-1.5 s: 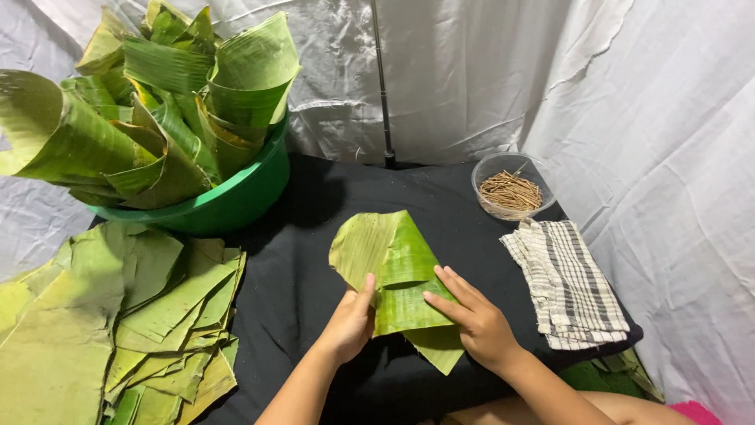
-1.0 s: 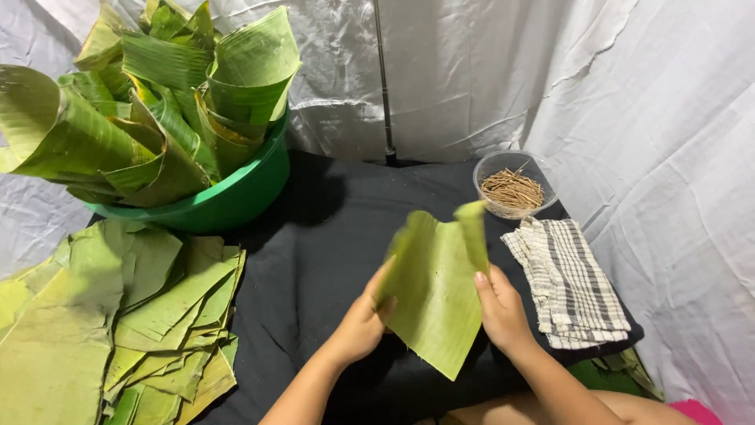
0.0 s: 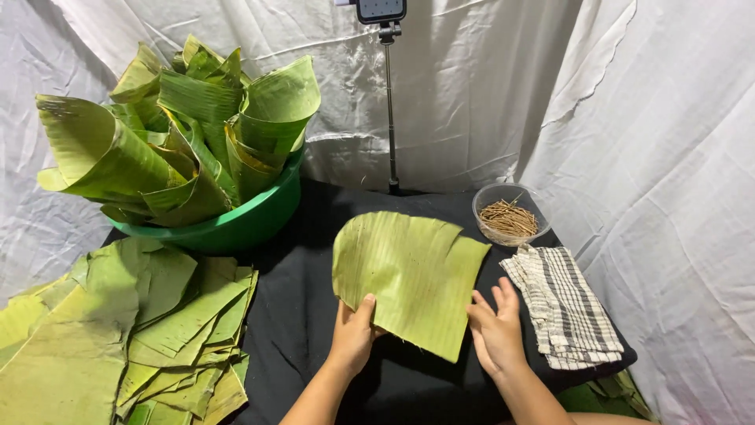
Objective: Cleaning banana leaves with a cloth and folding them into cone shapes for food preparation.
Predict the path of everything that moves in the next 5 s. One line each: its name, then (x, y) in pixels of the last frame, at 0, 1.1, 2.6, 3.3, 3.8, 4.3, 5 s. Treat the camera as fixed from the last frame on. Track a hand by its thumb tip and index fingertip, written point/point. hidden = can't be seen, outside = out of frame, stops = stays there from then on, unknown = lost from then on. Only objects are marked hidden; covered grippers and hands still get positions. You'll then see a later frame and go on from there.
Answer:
green banana leaf piece: (407, 279) (417, 324) (430, 322) (434, 336) (440, 324) (438, 321) (432, 322)
left hand: (370, 299)/(366, 284) (396, 315)/(370, 269) (403, 326)/(392, 328) (406, 312)/(391, 288) (407, 317)/(403, 295) (409, 324)/(404, 302) (412, 325)/(391, 290)
right hand: (473, 312)/(503, 281) (471, 330)/(449, 319) (425, 316)/(432, 325) (421, 381)/(423, 367) (445, 347)/(439, 339) (483, 272)/(491, 265) (429, 346)/(419, 313)

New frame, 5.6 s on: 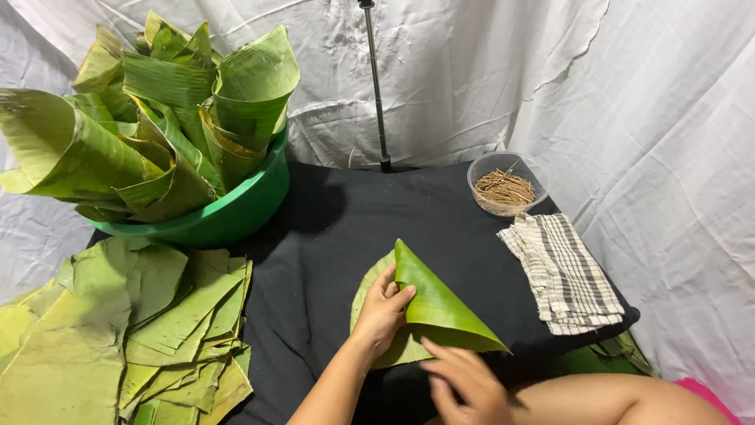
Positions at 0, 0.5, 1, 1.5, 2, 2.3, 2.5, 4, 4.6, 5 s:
green banana leaf piece: (427, 307) (423, 314) (415, 310) (409, 318) (423, 315) (429, 313) (429, 316) (398, 306) (391, 300) (396, 304)
left hand: (410, 290)/(397, 266) (400, 283)/(404, 270) (400, 284)/(394, 268) (403, 287)/(396, 270) (407, 286)/(394, 252) (406, 281)/(391, 259) (405, 282)/(395, 262) (366, 268)/(372, 258) (343, 266)/(350, 256) (341, 268)/(356, 265)
right hand: (436, 385)/(425, 370) (480, 366)/(445, 339) (454, 362)/(425, 344) (449, 349)/(419, 301) (444, 332)/(431, 294) (456, 317)/(440, 287) (458, 322)/(439, 299) (431, 339)/(429, 316) (431, 348)/(439, 324) (435, 353)/(436, 350)

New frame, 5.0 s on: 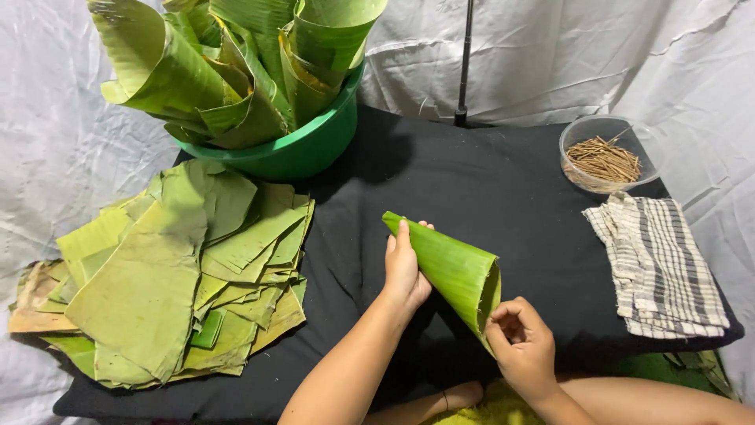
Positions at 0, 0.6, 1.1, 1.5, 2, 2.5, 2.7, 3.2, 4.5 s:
green banana leaf piece: (454, 269) (453, 276) (460, 283) (508, 326) (508, 331) (504, 302) (488, 300) (474, 270) (520, 265)
left hand: (401, 224)/(416, 223) (395, 226)/(416, 223) (415, 228)/(399, 213) (378, 218)/(375, 207) (375, 216)/(370, 204) (437, 227)/(449, 214) (435, 232)/(441, 240) (397, 217)/(409, 214) (468, 263)/(457, 228)
right hand: (490, 326)/(492, 323) (487, 322)/(488, 294) (493, 323)/(521, 282) (522, 326)/(519, 299) (528, 325)/(522, 309) (532, 304)/(528, 283) (516, 311)/(511, 279) (516, 306)/(510, 289) (526, 292)/(524, 292)

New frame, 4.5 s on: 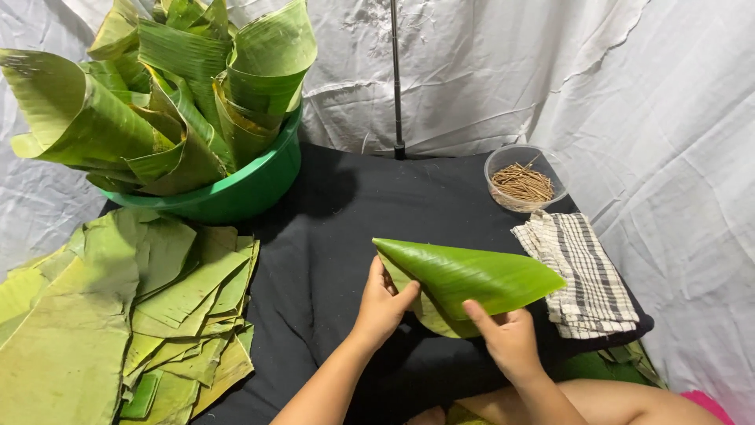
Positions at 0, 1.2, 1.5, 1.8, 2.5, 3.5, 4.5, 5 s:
green banana leaf piece: (462, 283) (433, 291) (442, 299) (427, 310) (427, 319) (418, 313) (428, 312) (425, 307)
left hand: (415, 286)/(403, 253) (389, 265)/(391, 254) (393, 269)/(407, 263) (384, 265)/(408, 267) (401, 272)/(413, 263) (382, 267)/(395, 261) (374, 259)/(402, 259) (401, 272)/(411, 264)
right hand: (470, 308)/(469, 308) (507, 352)/(494, 328) (464, 317)/(478, 277) (463, 311)/(464, 285) (450, 319)/(448, 299) (453, 336)/(448, 314) (460, 325)/(461, 312) (457, 333)/(458, 329)

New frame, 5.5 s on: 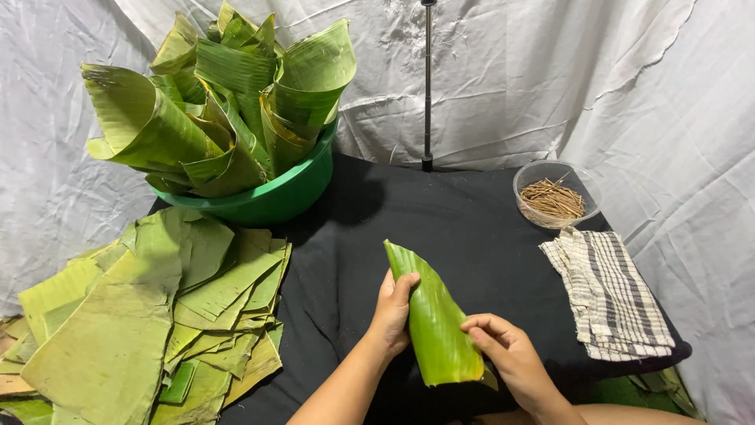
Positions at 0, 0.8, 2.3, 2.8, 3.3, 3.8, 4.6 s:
green banana leaf piece: (435, 319) (436, 334) (426, 304) (468, 314) (468, 313) (464, 293) (474, 321)
left hand: (415, 278)/(418, 265) (400, 269)/(408, 267) (390, 264)/(378, 257) (432, 290)/(419, 280) (428, 283)/(421, 279) (424, 286)/(414, 274) (481, 343)/(475, 286)
right hand: (473, 334)/(460, 333) (470, 358)/(469, 361) (517, 335)/(503, 347) (492, 327)/(487, 350) (486, 332)/(484, 342) (483, 314)/(485, 301) (488, 311)/(493, 293)

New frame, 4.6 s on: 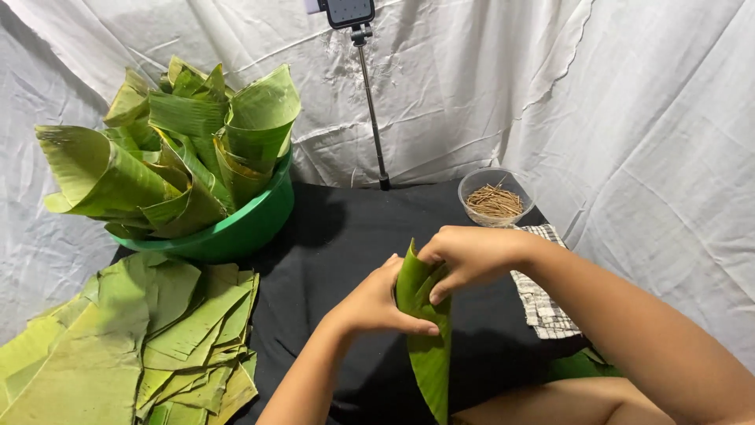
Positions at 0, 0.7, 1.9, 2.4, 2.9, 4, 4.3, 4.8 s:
green banana leaf piece: (425, 316) (420, 258) (421, 218) (424, 215) stops
left hand: (433, 335)/(425, 284) (416, 259)/(411, 264) (428, 224)/(413, 224) (433, 220)/(419, 220) (425, 219)/(415, 221) (433, 222)/(427, 222) (439, 223)/(420, 222) (435, 218)/(413, 217)
right hand: (434, 305)/(439, 288) (464, 286)/(456, 258) (505, 206)/(499, 200) (471, 217)/(469, 212) (485, 207)/(486, 208) (446, 217)/(447, 214) (452, 218)/(456, 221) (442, 211)/(442, 212)

